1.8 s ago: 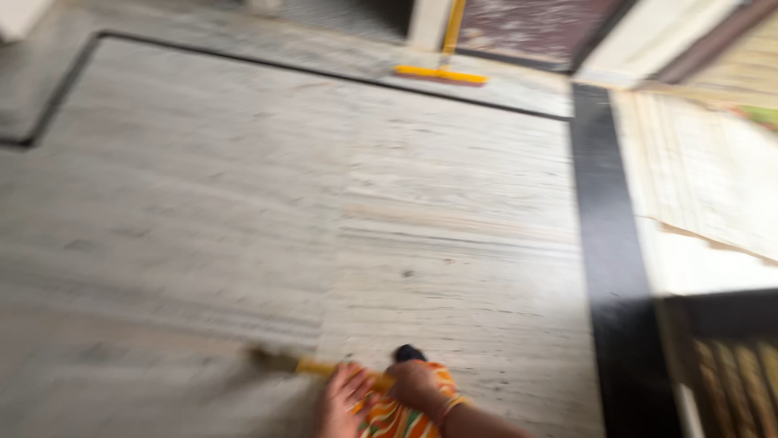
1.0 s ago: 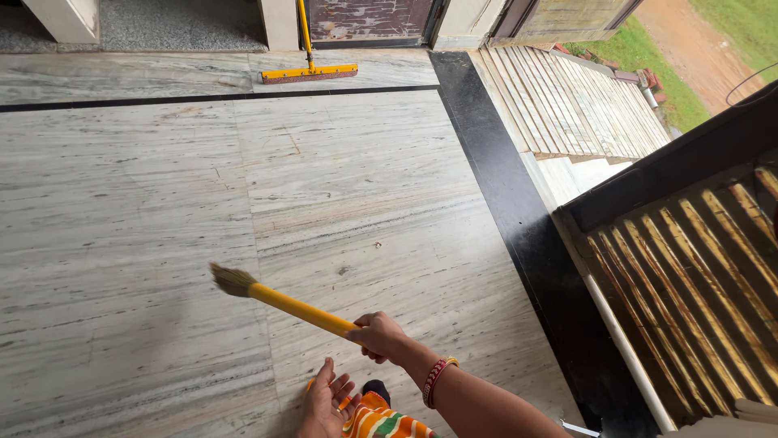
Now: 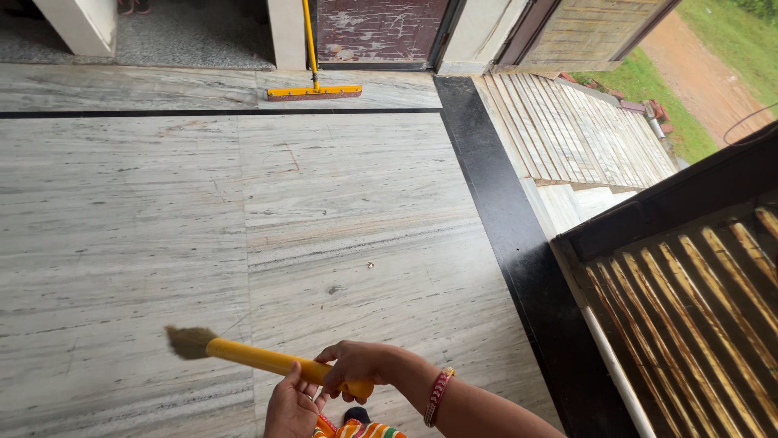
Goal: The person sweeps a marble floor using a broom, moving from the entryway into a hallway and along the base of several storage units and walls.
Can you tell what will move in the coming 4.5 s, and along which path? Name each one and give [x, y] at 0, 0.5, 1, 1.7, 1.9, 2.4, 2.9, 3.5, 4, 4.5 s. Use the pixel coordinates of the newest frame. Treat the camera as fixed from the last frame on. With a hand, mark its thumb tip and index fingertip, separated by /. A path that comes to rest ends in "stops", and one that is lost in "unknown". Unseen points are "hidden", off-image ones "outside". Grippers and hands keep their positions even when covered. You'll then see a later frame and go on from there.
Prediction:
grass broom with yellow handle: [249, 355] [225, 388] outside [240, 342] outside [202, 364] outside outside outside outside
left hand: [295, 362]/[304, 362] [279, 359]/[282, 371] [276, 379]/[285, 380] [277, 367]/[290, 366] [265, 369]/[278, 364] [173, 424]/[197, 418] outside/[126, 437] outside outside outside
right hand: [329, 387]/[318, 366] [333, 414]/[309, 388] [351, 431]/[332, 429] [323, 377]/[313, 353] [303, 425]/[304, 419] [275, 399]/[272, 375] outside/[203, 436] [152, 432]/[151, 407] outside outside

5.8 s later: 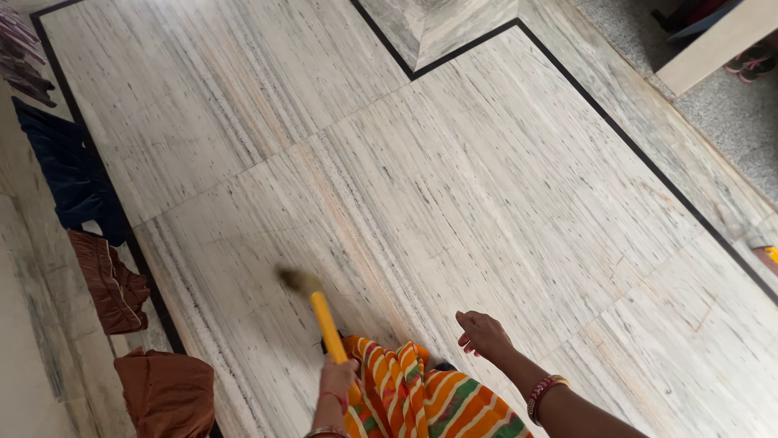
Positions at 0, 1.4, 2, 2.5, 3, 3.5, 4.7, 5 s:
grass broom with yellow handle: [322, 313] [330, 208] [236, 192] [317, 183] [249, 147] [268, 145] [266, 107] [254, 70]
left hand: [354, 362]/[334, 353] [335, 263]/[330, 252] [284, 227]/[260, 228] [326, 232]/[315, 221] [288, 202]/[268, 198] [293, 186]/[284, 186] [273, 143]/[264, 146] [254, 119]/[250, 121]
right hand: [458, 313]/[459, 329] [373, 229]/[379, 238] [377, 229]/[382, 240] [396, 228]/[401, 241] [355, 187]/[362, 202] [350, 156]/[360, 176] [321, 101]/[330, 127] [306, 93]/[316, 119]

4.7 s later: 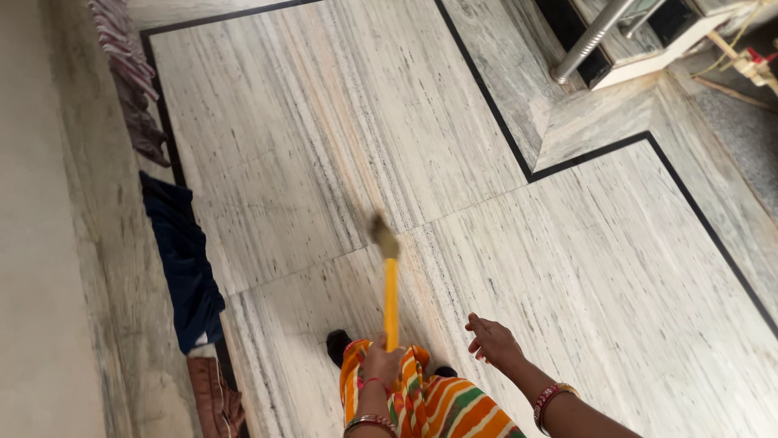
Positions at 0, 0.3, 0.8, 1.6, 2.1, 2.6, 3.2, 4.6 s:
grass broom with yellow handle: [390, 282] [386, 240] [306, 246] [283, 186] [359, 200] [313, 165] [378, 172] [372, 108]
left hand: [401, 348]/[381, 331] [387, 324]/[373, 306] [337, 299]/[318, 289] [301, 246]/[290, 236] [343, 246]/[342, 233] [329, 237]/[310, 225] [362, 222]/[354, 211] [358, 152]/[352, 143]
right hand: [472, 315]/[469, 332] [453, 295]/[451, 314] [430, 271]/[430, 290] [397, 244]/[399, 265] [403, 223]/[404, 240] [412, 201]/[415, 219] [407, 174]/[410, 196] [424, 136]/[423, 163]

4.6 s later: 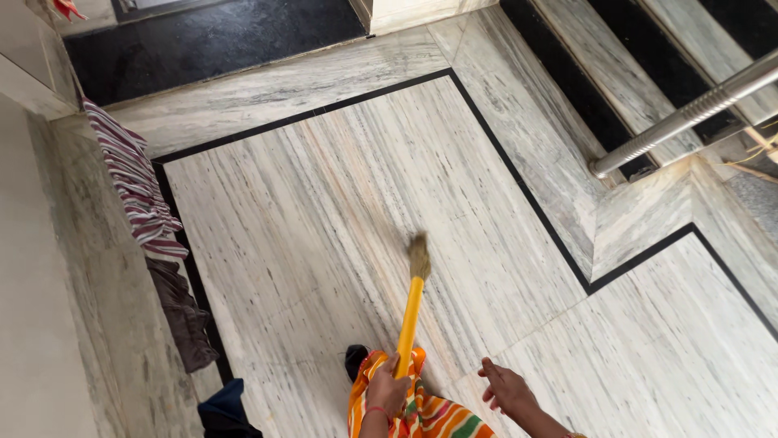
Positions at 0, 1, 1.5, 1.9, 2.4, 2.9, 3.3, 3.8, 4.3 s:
grass broom with yellow handle: [412, 305] [372, 233] [322, 187] [332, 236] [416, 195] [327, 203] [420, 168] [305, 123] [308, 121]
left hand: [406, 380]/[393, 353] [369, 293]/[356, 289] [340, 257]/[333, 258] [354, 247]/[349, 252] [367, 243]/[361, 249] [363, 231]/[358, 236] [358, 199]/[354, 207] [354, 159]/[350, 167] [301, 121]/[299, 132]
right hand: [485, 359]/[481, 377] [378, 285]/[380, 302] [340, 261]/[347, 268] [376, 279]/[377, 271] [425, 257]/[437, 245] [365, 234]/[366, 227] [418, 217]/[429, 213] [354, 183]/[350, 176] [335, 169]/[345, 163]

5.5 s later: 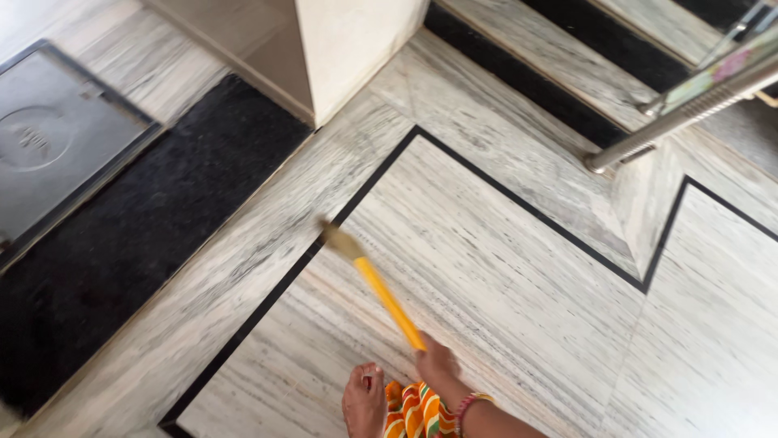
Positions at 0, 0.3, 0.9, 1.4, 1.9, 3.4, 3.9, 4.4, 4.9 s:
grass broom with yellow handle: [378, 286] [483, 297] [441, 333] [544, 364] [592, 360] outside [710, 435] [577, 344] [710, 376]
left hand: [378, 368]/[372, 365] [404, 375]/[396, 373] [472, 406]/[463, 403] outside outside/[543, 434] outside outside [641, 405]/[622, 403] [629, 372]/[608, 359]
right hand: [418, 351]/[422, 333] [491, 363]/[497, 355] [481, 433]/[486, 408] outside outside outside outside [596, 437]/outside [685, 434]/outside

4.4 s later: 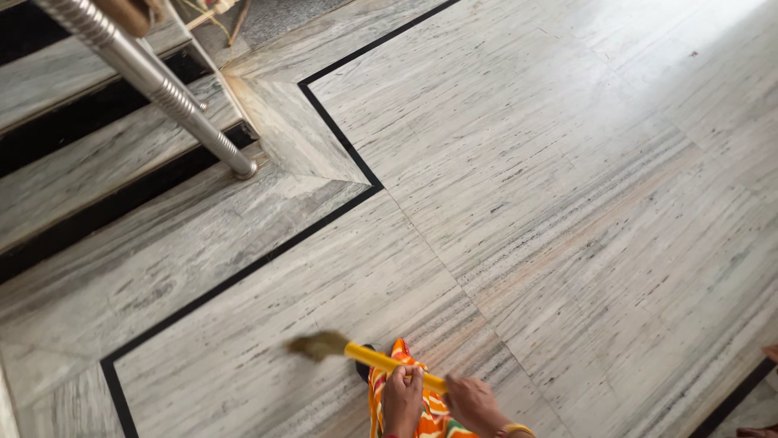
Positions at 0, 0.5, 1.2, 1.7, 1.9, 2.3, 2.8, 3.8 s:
grass broom with yellow handle: [371, 358] [442, 248] [347, 292] [417, 198] [349, 213] [349, 233] [416, 162] [328, 159]
left hand: [421, 368]/[418, 373] [393, 358]/[383, 357] [363, 311]/[360, 316] [368, 276]/[367, 286] [374, 254]/[373, 264] [374, 238]/[377, 249] [381, 223]/[384, 234] [354, 180]/[357, 191]
right hand: [445, 396]/[451, 387] [470, 310]/[478, 318] [403, 338]/[412, 339] [443, 255]/[453, 257] [410, 264]/[415, 256] [406, 263]/[411, 259] [446, 217]/[453, 217] [374, 201]/[381, 194]

